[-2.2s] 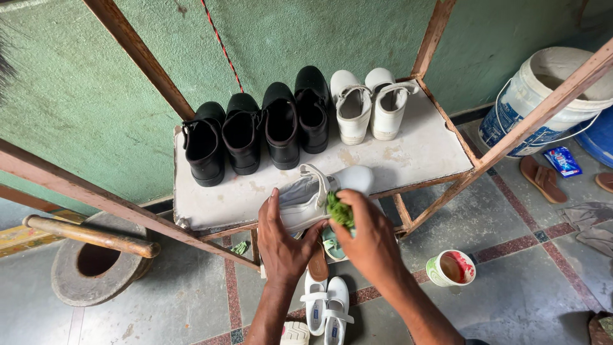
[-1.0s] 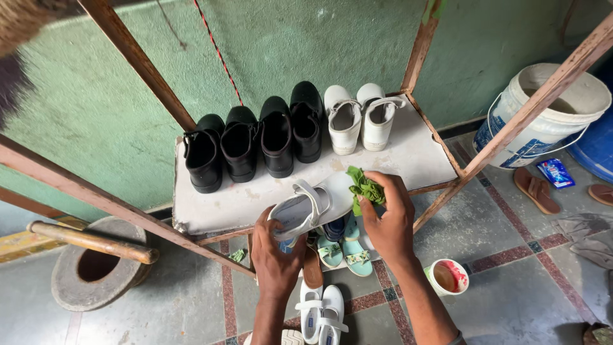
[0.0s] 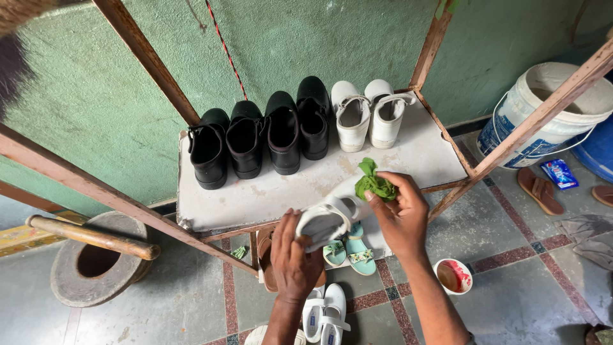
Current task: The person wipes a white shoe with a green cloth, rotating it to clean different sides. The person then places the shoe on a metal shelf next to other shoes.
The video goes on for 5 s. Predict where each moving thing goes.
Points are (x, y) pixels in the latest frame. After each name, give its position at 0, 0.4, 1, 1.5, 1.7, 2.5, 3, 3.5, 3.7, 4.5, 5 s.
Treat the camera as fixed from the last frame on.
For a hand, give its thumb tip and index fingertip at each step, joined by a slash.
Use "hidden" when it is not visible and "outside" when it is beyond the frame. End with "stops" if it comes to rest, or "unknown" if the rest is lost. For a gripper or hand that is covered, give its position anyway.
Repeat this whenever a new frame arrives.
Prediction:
white strap shoe: (335, 211) (343, 212) (339, 210) (338, 203) (336, 203) (332, 199) (338, 203) (334, 205) (330, 206) (336, 206) (333, 210)
green cloth: (374, 183) (383, 186) (370, 194) (380, 190) (350, 198) (368, 184) (384, 180) (384, 184) (345, 198) (385, 181) (374, 183)
left hand: (319, 236)/(307, 238) (320, 235)/(307, 216) (319, 239)/(304, 213) (326, 239)/(305, 215) (327, 238)/(306, 217) (320, 230)/(293, 210) (316, 249)/(293, 219) (317, 247)/(294, 208) (317, 248)/(304, 208) (326, 254)/(320, 213) (327, 254)/(322, 214)
right hand: (366, 198)/(375, 177) (374, 199)/(376, 178) (375, 203)/(374, 186) (379, 202)/(380, 186) (361, 210)/(359, 192) (380, 199)/(376, 179) (388, 190)/(389, 170) (380, 190)/(381, 170) (364, 206)/(357, 187) (374, 196)/(377, 187) (368, 190)/(378, 183)

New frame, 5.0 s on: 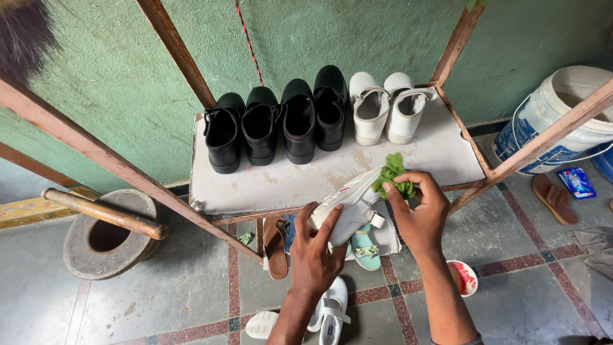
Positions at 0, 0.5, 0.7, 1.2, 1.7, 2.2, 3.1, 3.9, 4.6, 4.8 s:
green cloth: (394, 177) (391, 180) (380, 184) (392, 181) (411, 180) (409, 186) (396, 189) (364, 201) (417, 182) (403, 189)
right hand: (387, 184)/(398, 177) (382, 189)/(390, 173) (382, 195)/(386, 180) (390, 188)/(398, 168) (405, 179)/(411, 170) (403, 183)/(410, 171) (393, 189)/(395, 178) (364, 201)/(367, 186) (412, 182)/(417, 171) (393, 188)/(396, 179)

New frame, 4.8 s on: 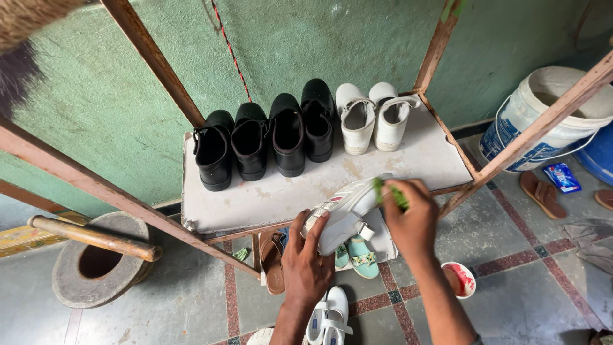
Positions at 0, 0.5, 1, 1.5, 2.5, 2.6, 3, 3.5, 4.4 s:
white strap shoe: (346, 211) (347, 209) (352, 205) (355, 203) (362, 203) (360, 202) (362, 202) (362, 199) (360, 197)
green cloth: (391, 194) (345, 223) (349, 220) (330, 245) (372, 207) (366, 213) (372, 212) (337, 246) (378, 207)
left hand: (324, 255)/(324, 214) (325, 249)/(305, 209) (341, 249)/(313, 212) (334, 243)/(314, 210) (352, 251)/(322, 211) (352, 247)/(321, 211) (353, 247)/(318, 211) (345, 248)/(317, 207) (354, 247)/(322, 208)
right hand: (380, 194)/(383, 184) (339, 218)/(343, 204) (337, 226)/(341, 212) (326, 234)/(331, 228) (351, 207)/(358, 204) (352, 206)/(359, 203) (354, 214)/(360, 207) (336, 238)/(343, 234) (356, 213)/(362, 211)

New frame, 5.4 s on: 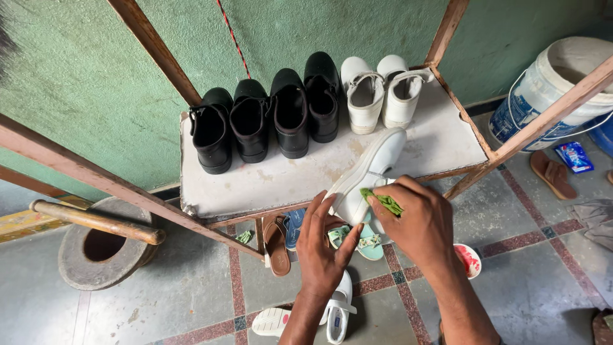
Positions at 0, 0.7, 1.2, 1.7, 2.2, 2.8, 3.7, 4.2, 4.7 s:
white strap shoe: (364, 177) (367, 175) (364, 176) (370, 183) (369, 174) (363, 169) (376, 185) (370, 182) (364, 180)
green cloth: (384, 202) (342, 215) (342, 215) (343, 221) (333, 203) (323, 210) (329, 222) (343, 225) (347, 223)
left hand: (359, 229)/(332, 197) (353, 230)/(331, 197) (344, 225)/(323, 196) (345, 235)/(333, 207) (325, 226)/(321, 205) (323, 216)/(310, 207) (332, 232)/(323, 217) (346, 238)/(336, 222) (352, 235)/(346, 220)
right hand: (363, 203)/(369, 199) (350, 212)/(350, 205) (353, 234)/(348, 201) (359, 218)/(351, 201) (338, 221)/(348, 195) (359, 213)/(352, 197) (360, 233)/(360, 235) (369, 218)/(365, 216) (362, 211)/(352, 217)

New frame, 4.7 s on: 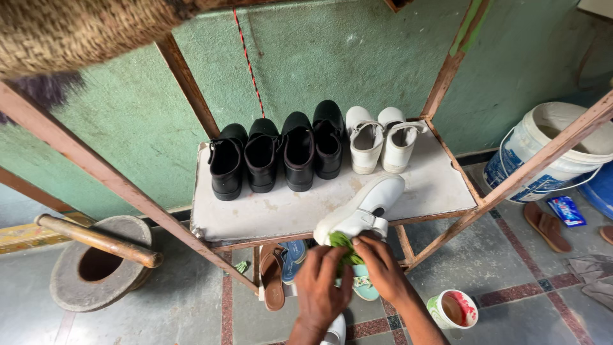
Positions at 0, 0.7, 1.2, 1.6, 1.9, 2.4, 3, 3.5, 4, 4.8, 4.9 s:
white strap shoe: (360, 213) (359, 210) (357, 209) (362, 215) (362, 214) (346, 214) (341, 216) (349, 230) (385, 209) (356, 214) (348, 215)
green cloth: (343, 250) (331, 247) (345, 247) (327, 232) (337, 238) (333, 247) (338, 250) (339, 260) (342, 264) (349, 253) (334, 253)
left hand: (347, 262)/(342, 247) (337, 258)/(328, 245) (339, 257)/(337, 241) (327, 249)/(328, 232) (330, 255)/(336, 239) (329, 262)/(327, 237) (345, 269)/(329, 232) (351, 272)/(334, 240) (343, 271)/(337, 248) (344, 269)/(340, 243) (334, 258)/(329, 244)
right hand: (357, 242)/(347, 248) (357, 233)/(344, 241) (350, 236)/(348, 255) (353, 246)/(348, 256) (349, 261)/(348, 249) (352, 260)/(352, 249) (380, 224)/(365, 219) (381, 232)/(368, 222) (370, 231)/(371, 215) (370, 226)/(364, 208) (363, 229)/(356, 211)

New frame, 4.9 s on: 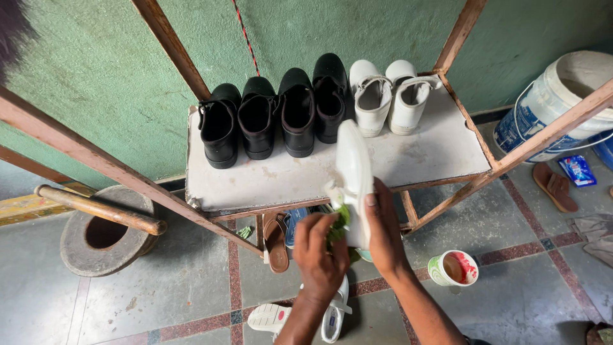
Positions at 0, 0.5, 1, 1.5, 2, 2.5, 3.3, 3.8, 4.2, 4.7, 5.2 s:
white strap shoe: (353, 182) (347, 184) (344, 182) (367, 175) (340, 182) (334, 199) (338, 195) (337, 198) (349, 193) (353, 197) (362, 201)
green cloth: (339, 223) (341, 225) (342, 223) (364, 216) (350, 217) (328, 209) (347, 221) (344, 215) (352, 209) (341, 213) (395, 238)
left hand: (338, 229)/(333, 214) (344, 236)/(338, 232) (339, 236)/(340, 233) (359, 238)/(362, 221) (344, 225)/(347, 211) (331, 219)/(330, 210) (354, 233)/(351, 221) (341, 226)/(342, 218) (350, 228)/(352, 215) (338, 225)/(337, 203) (381, 262)/(394, 242)
right hand: (371, 197)/(362, 177) (363, 200)/(356, 181) (364, 198)/(354, 181) (386, 189)/(382, 164) (363, 199)/(363, 170) (361, 201)/(352, 176) (373, 197)/(352, 177) (368, 200)/(355, 179) (376, 191)/(357, 176) (381, 201)/(360, 198) (390, 207)/(369, 205)

